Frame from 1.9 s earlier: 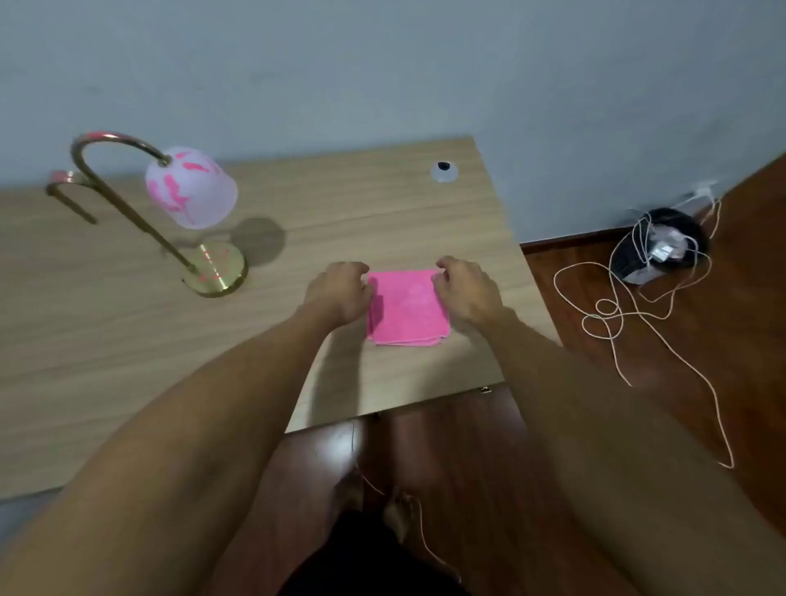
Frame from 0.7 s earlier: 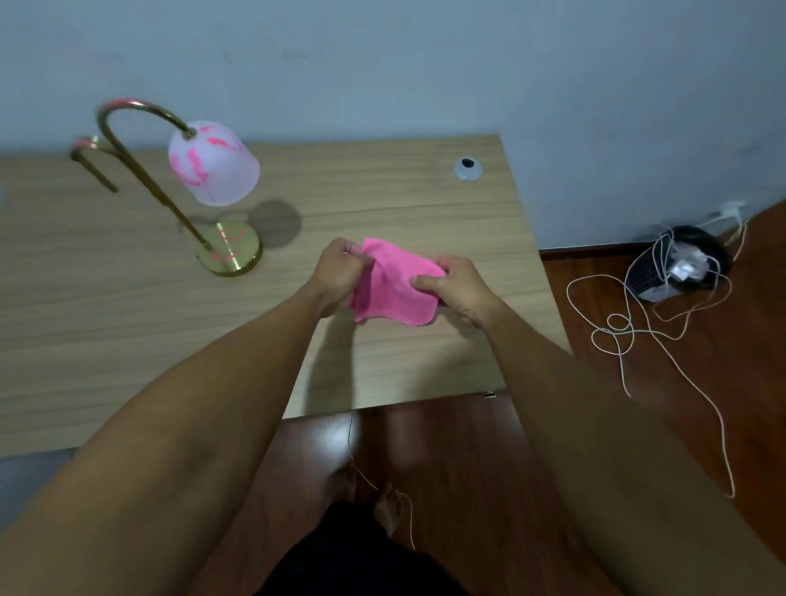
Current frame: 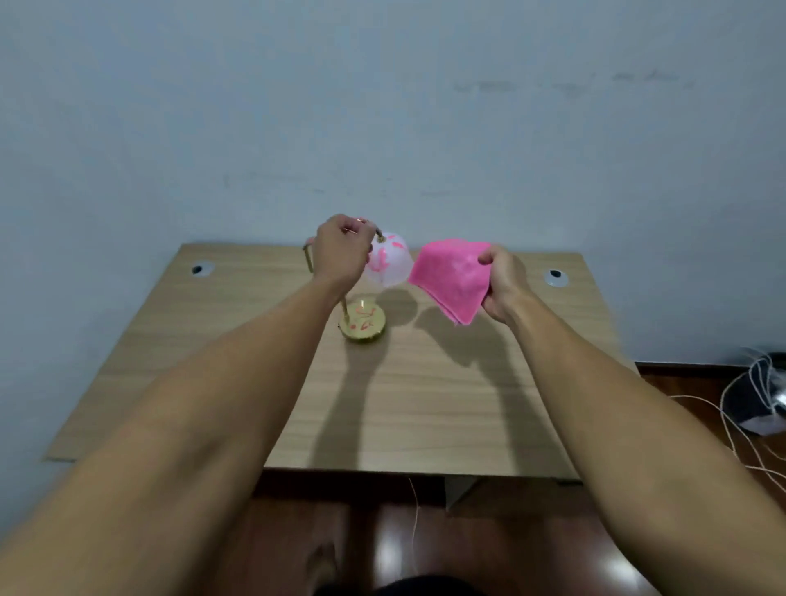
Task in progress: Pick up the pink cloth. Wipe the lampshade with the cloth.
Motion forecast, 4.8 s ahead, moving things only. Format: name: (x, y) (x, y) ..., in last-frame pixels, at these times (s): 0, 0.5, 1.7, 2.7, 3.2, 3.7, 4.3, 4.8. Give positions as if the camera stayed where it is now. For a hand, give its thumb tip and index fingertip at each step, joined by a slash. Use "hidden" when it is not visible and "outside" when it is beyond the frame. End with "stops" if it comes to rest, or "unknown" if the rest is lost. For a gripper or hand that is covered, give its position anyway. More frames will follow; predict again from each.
pink cloth: (453, 278) (373, 222) (392, 227) (397, 237) (382, 239) (386, 254) (379, 261) (373, 269)
left hand: (369, 227)/(369, 237) (342, 224)/(343, 228) (339, 230)/(338, 238) stops
right hand: (480, 264)/(474, 258) (373, 237)/(378, 222) (398, 237)/(388, 238) (395, 243)/(397, 235) (371, 241)/(391, 217) (365, 259)/(392, 236) (367, 280)/(401, 260) (354, 284)/(385, 261)

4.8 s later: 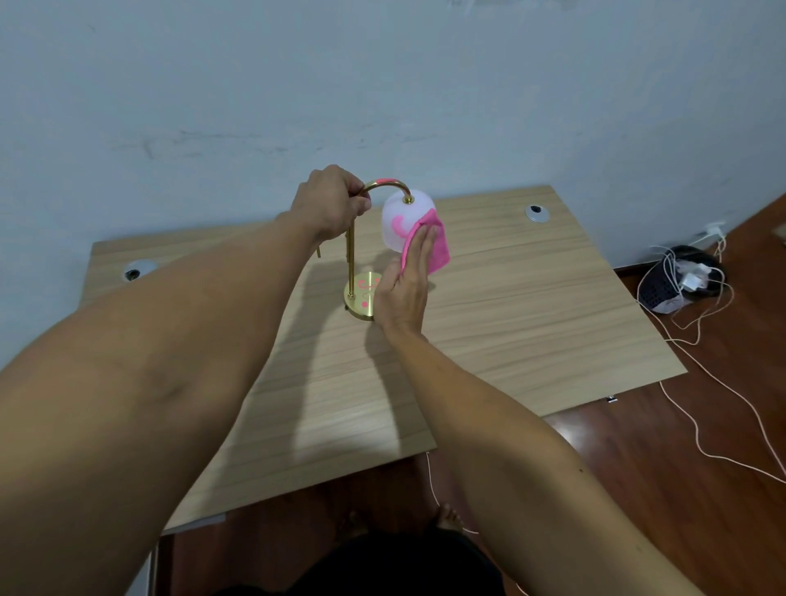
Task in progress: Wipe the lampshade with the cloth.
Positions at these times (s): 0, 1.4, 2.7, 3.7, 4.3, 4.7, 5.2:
pink cloth: (427, 241) (421, 221) (460, 302) (429, 277) (431, 227) (419, 270) (452, 192)
right hand: (399, 262)/(424, 229) (392, 256)/(396, 211) (482, 266)/(463, 279) (411, 298)/(412, 274) (394, 255)/(415, 214) (401, 298)/(409, 262) (455, 206)/(443, 191)

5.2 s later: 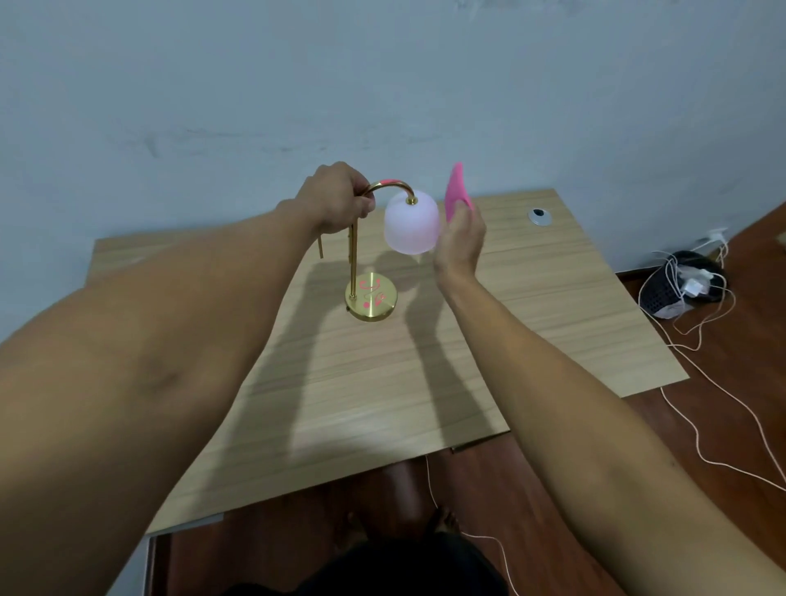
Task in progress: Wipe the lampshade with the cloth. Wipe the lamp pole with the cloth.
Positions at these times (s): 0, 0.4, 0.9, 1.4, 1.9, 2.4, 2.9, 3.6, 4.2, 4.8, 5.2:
pink cloth: (456, 194) (429, 190) (408, 177) (437, 180) (433, 186) (421, 269) (458, 200) (418, 179) (453, 186) (410, 198) (396, 194)
left hand: (366, 204)/(369, 210) (366, 203)/(370, 209) (366, 204)/(369, 210) (366, 203)/(368, 210) (366, 203)/(371, 211) (365, 203)/(369, 211) (365, 203)/(370, 211) (365, 205)/(369, 212) (375, 220)/(352, 190) (333, 244)/(328, 247) (333, 243)/(324, 250)
right hand: (458, 208)/(447, 193) (436, 196)/(418, 193) (416, 192)/(385, 174) (430, 193)/(415, 185) (428, 205)/(429, 183) (402, 306)/(402, 271) (464, 216)/(449, 205) (423, 186)/(386, 174) (461, 185)/(446, 168) (372, 195)/(359, 189) (376, 221)/(365, 180)

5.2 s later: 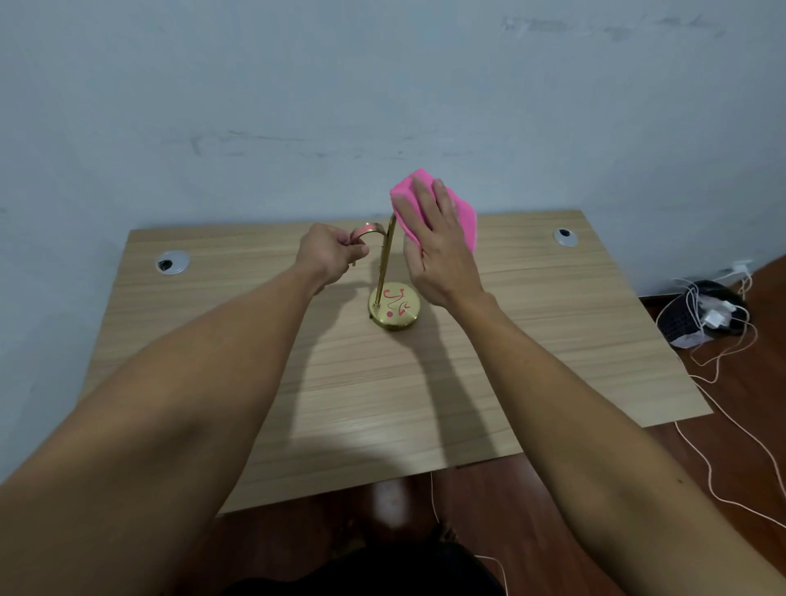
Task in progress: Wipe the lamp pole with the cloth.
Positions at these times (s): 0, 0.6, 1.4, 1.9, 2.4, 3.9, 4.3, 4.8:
pink cloth: (436, 209) (451, 214) (441, 205) (434, 215) (428, 218) (409, 229) (392, 293) (389, 219)
left hand: (365, 251)/(355, 258) (363, 250)/(359, 256) (361, 252)/(358, 258) (362, 252)/(359, 257) (353, 251)/(356, 261) (366, 253)/(361, 258) (368, 252)/(364, 255) (355, 271)/(360, 266)
right hand: (415, 234)/(406, 193) (423, 223)/(433, 185) (423, 228)/(419, 191) (409, 252)/(405, 205) (389, 217)/(422, 194) (418, 218)/(408, 214) (399, 262)/(383, 281) (376, 250)/(374, 214)

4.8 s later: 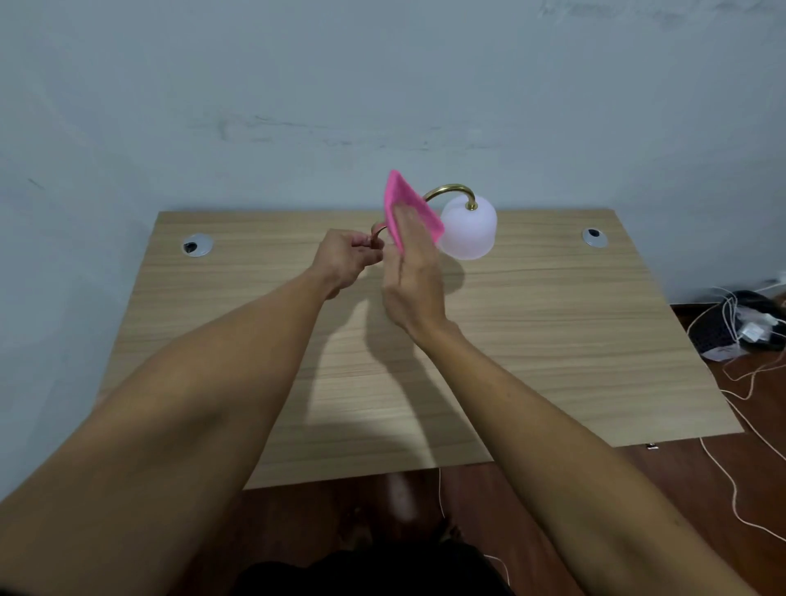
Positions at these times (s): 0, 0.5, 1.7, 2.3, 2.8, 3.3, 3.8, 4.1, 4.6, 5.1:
pink cloth: (410, 210) (386, 225) (390, 220) (382, 214) (376, 224) (375, 224) (377, 230) (389, 212) (388, 221) (408, 313)
left hand: (373, 262)/(379, 258) (366, 263)/(374, 263) (373, 264)/(379, 258) (368, 265)/(378, 257) (376, 256)/(385, 242) (370, 254)/(382, 242) (379, 263)/(385, 243) (374, 263)/(374, 252) stops
right hand: (395, 242)/(395, 205) (381, 262)/(376, 225) (396, 259)/(388, 221) (397, 261)/(384, 231) (397, 255)/(377, 240) (401, 252)/(381, 240) (404, 261)/(384, 248) (408, 252)/(397, 236) (412, 259)/(391, 233) (427, 286)/(403, 287)

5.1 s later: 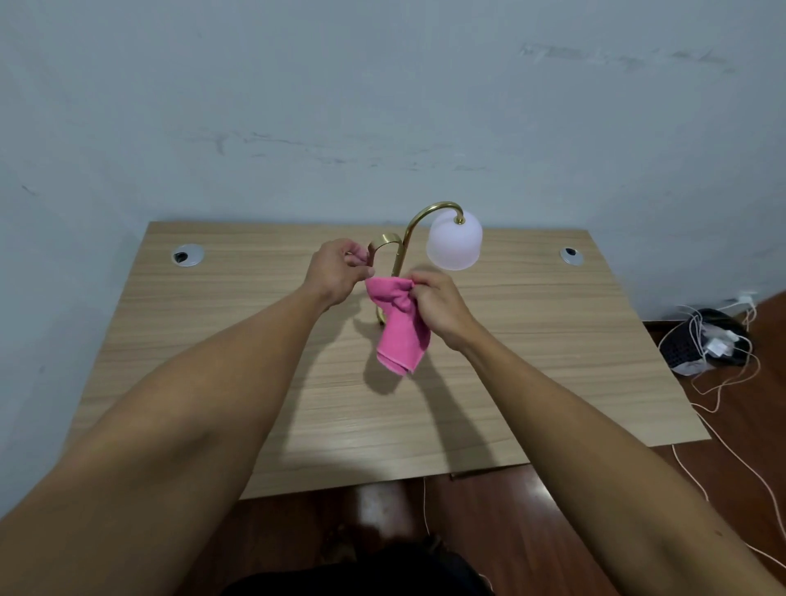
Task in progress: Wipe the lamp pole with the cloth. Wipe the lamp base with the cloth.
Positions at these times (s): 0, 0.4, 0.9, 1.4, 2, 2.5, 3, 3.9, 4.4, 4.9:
pink cloth: (399, 322) (435, 336) (456, 312) (413, 285) (421, 293) (418, 286) (422, 289) (423, 293) (419, 301) (418, 298)
left hand: (364, 277)/(364, 264) (371, 287)/(358, 274) (393, 318)/(371, 301) (417, 331)/(378, 295) (416, 334)/(377, 291) (414, 334)/(373, 291) (409, 328)/(378, 297) (402, 260)/(400, 264) stops
right hand: (418, 296)/(396, 296) (456, 325)/(441, 309) (468, 301)/(454, 297) (403, 295)/(389, 290) (432, 308)/(405, 295) (417, 305)/(396, 292) (424, 311)/(403, 299) (415, 316)/(399, 304) (421, 323)/(397, 320) (415, 318)/(397, 308)

